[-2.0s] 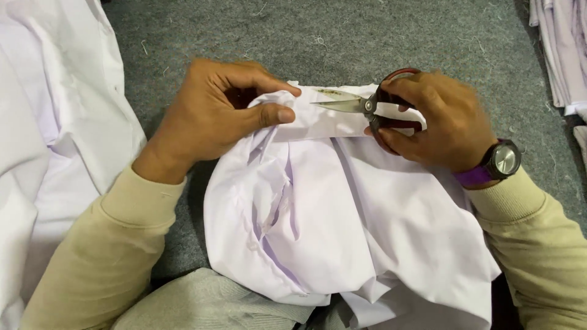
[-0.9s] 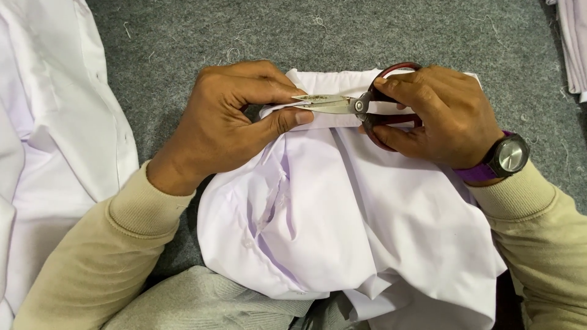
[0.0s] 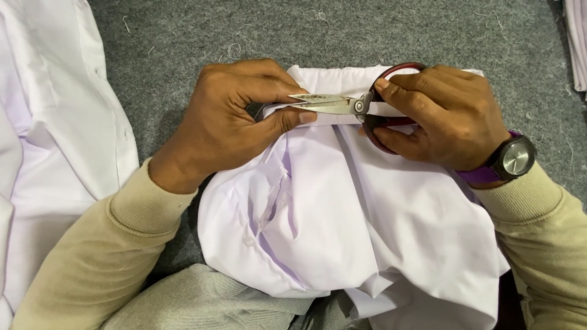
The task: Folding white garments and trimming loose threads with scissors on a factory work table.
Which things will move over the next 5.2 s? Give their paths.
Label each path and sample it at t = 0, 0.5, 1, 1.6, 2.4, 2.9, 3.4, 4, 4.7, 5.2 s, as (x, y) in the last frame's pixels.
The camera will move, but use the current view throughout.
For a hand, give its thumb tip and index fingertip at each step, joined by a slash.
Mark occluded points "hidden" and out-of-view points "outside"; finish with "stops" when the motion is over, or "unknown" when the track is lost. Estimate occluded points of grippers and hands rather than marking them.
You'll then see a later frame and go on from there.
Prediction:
red-handled scissors: (361, 106) (371, 96) (504, 2) (504, 17) (517, 8) (527, 1) stops
white collared shirt: (339, 188) (340, 189) (344, 184) (351, 182) (345, 152) (332, 155) (334, 166) (325, 162) (331, 160) (330, 160)
left hand: (316, 115)/(315, 102) (313, 112)/(312, 104) (207, 59)/(209, 36) (261, 99)/(273, 75) (211, 20)/outside (193, 35)/outside (306, 101)/(301, 49) (293, 92)/(270, 47) (345, 84)/(332, 39) (289, 76)/(270, 28)
right hand: (368, 116)/(381, 84) (378, 105)/(398, 77) (498, 23)/(525, 1) (489, 34)/(488, 15) (483, 24)/(475, 29) (463, 21)/(473, 48) (329, 91)/(332, 43) (362, 66)/(368, 34) (353, 77)/(349, 42) (371, 64)/(378, 26)

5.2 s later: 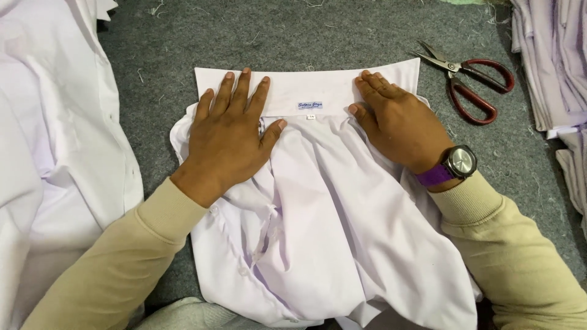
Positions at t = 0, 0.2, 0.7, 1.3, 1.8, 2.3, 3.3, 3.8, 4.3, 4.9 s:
left hand: (281, 121)/(265, 79) (288, 124)/(281, 78) (286, 135)/(307, 113) (283, 135)/(306, 107) (283, 134)/(306, 104) (281, 136)/(306, 104) (277, 117)/(242, 80) (295, 130)/(285, 91) (261, 116)/(213, 83) (285, 133)/(287, 99)
right hand: (353, 109)/(358, 77) (350, 112)/(343, 80) (340, 127)/(326, 104) (341, 126)/(330, 96) (338, 128)/(318, 112) (341, 128)/(317, 105) (341, 123)/(352, 86) (339, 125)/(355, 81) (347, 122)/(355, 80) (322, 126)/(313, 97)

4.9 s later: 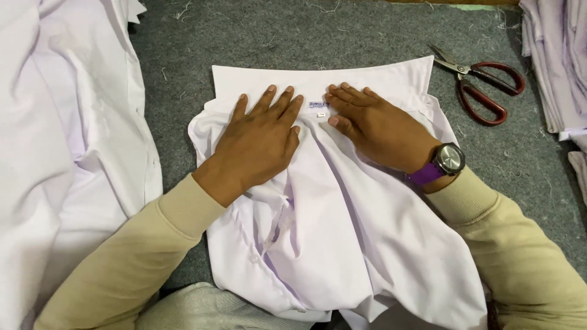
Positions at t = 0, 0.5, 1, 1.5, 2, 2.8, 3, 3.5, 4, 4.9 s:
left hand: (297, 130)/(299, 98) (288, 124)/(281, 98) (335, 125)/(325, 91) (271, 104)/(251, 72) (265, 105)/(239, 70) stops
right hand: (333, 123)/(325, 97) (383, 92)/(385, 76) (373, 105)/(385, 75) (375, 109)/(386, 75) (386, 97)/(414, 69) (394, 111)/(412, 81) (389, 105)/(415, 70) (387, 113)/(407, 75) (388, 127)/(408, 86) (385, 123)/(414, 84)

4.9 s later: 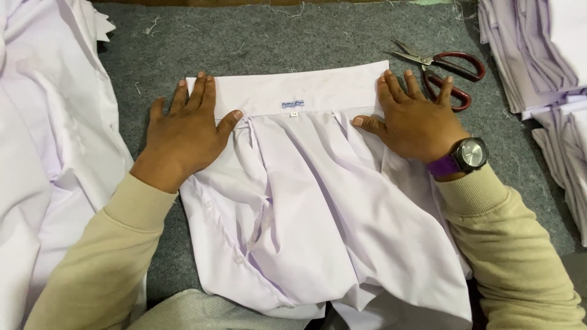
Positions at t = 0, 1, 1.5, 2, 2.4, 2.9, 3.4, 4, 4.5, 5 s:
white collared shirt: (310, 188) (312, 189) (309, 188) (314, 184) (313, 185) (309, 187) (309, 187) (309, 187) (310, 191) (312, 206)
left hand: (239, 109)/(210, 78) (282, 131)/(261, 93) (297, 126)/(286, 90) (291, 125)/(279, 77) (296, 130)/(285, 94) (270, 111)/(245, 83) (224, 93)/(192, 68) (236, 102)/(225, 60) (240, 109)/(217, 104) (257, 128)/(254, 114)
right hand: (355, 116)/(381, 77) (314, 118)/(317, 91) (298, 112)/(295, 84) (297, 113)/(294, 86) (296, 113)/(294, 88) (298, 113)/(298, 86) (299, 115)/(296, 87) (334, 86)/(328, 50) (361, 100)/(366, 85) (336, 121)/(339, 110)

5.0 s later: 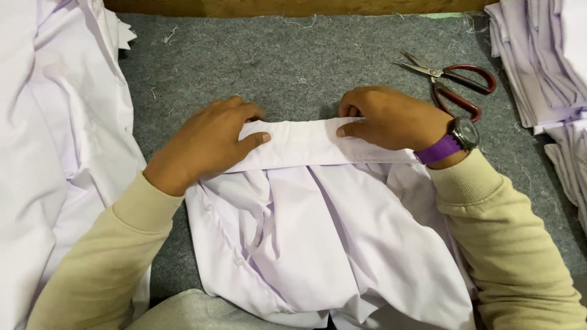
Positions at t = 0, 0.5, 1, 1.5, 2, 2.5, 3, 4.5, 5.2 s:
red-handled scissors: (441, 77) (441, 77) (437, 71) (439, 72) (436, 74) (452, 60) (479, 124) (465, 147) (452, 144)
white collared shirt: (316, 213) (321, 210) (324, 211) (324, 211) (324, 211) (324, 211) (324, 211) (322, 203) (323, 202)
left hand: (263, 134)/(261, 120) (251, 108)/(240, 130) (232, 102)/(236, 104) (228, 99)/(231, 101) (220, 95)/(227, 91) (331, 108)/(336, 108) (402, 133)/(416, 130) (409, 127)/(409, 131) (413, 128)/(410, 133)
right hand: (342, 128)/(345, 118) (343, 109)/(364, 111) (438, 69)/(452, 66) (452, 83)/(452, 71) (438, 89)/(451, 80) (452, 84)/(471, 68) (484, 153)/(488, 126) (482, 171)/(481, 145) (468, 167)/(468, 143)

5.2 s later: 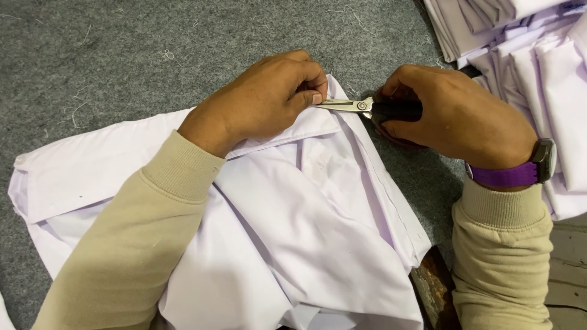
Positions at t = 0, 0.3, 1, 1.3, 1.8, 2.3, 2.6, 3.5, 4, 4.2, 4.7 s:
red-handled scissors: (366, 106) (364, 107) (361, 107) (361, 106) (358, 105) (357, 105) (356, 104) (384, 67) (395, 51) (395, 48) (405, 50)
left hand: (320, 95)/(319, 100) (321, 95)/(318, 101) (320, 94)/(317, 101) (320, 94)/(317, 101) (322, 92)/(317, 101) (319, 93)/(316, 100) (320, 91)/(317, 100) (226, 17)/(226, 8) (326, 153)/(336, 79) (320, 137)/(331, 92) (321, 106)/(327, 101)
right hand: (389, 128)/(386, 99) (389, 128)/(385, 98) (385, 128)/(380, 96) (386, 129)/(381, 96) (383, 128)/(379, 94) (384, 128)/(378, 94) (381, 128)/(376, 94) (398, 93)/(406, 63) (405, 78)/(419, 50) (409, 76)/(417, 44) (334, 98)/(344, 71)

